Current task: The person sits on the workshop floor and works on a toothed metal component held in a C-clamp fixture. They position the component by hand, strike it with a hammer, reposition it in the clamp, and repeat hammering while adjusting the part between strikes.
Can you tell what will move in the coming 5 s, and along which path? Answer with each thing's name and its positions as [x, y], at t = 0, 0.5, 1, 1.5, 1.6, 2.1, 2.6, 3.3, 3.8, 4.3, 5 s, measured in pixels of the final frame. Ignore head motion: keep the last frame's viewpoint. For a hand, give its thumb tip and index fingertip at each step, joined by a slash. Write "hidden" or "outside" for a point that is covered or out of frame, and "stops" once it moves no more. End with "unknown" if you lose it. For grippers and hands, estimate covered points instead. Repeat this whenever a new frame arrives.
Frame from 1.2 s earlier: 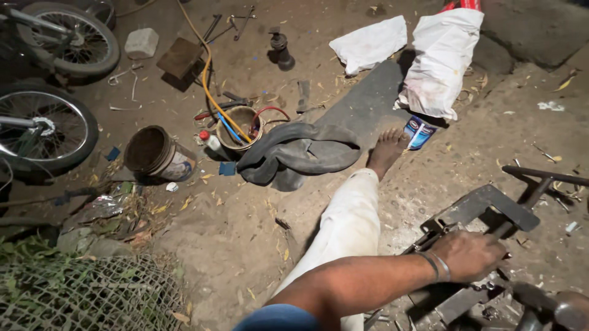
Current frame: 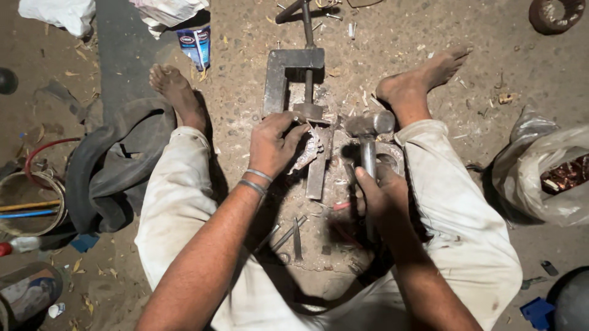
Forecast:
steel hammer: [367, 147] [366, 147] [368, 146] [354, 154] [337, 150] [347, 146] [351, 150] [347, 152] [349, 151] [361, 148] [350, 161]
left hand: [306, 125]/[298, 118] [313, 132]/[307, 123] [315, 136]/[312, 125] [312, 136]/[312, 125] [312, 136]/[312, 124] [313, 136]/[313, 124] [313, 137]/[311, 126] [310, 132]/[307, 122] [300, 104]/[293, 105] [308, 129]/[300, 121] [312, 144]/[314, 132]
right hand: [359, 171]/[359, 184] [357, 172]/[359, 186] [356, 175]/[358, 173] [341, 177]/[344, 175] [334, 178]/[337, 177] [343, 175]/[344, 174] [344, 176]/[345, 178] [341, 176]/[341, 186] [343, 175]/[340, 180] [353, 170]/[354, 184] [341, 187]/[350, 184]

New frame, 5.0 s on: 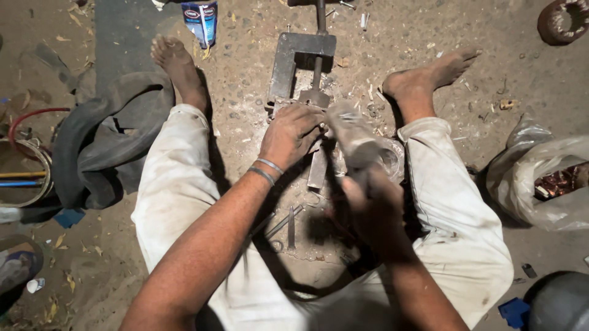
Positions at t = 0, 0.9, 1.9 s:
steel hammer: [357, 152] [341, 148] [350, 145]
left hand: [317, 132]/[319, 121] [317, 131]/[321, 119] [313, 97]/[299, 100]
right hand: [346, 177]/[354, 175] [341, 176]/[348, 170] [344, 169]/[341, 176]

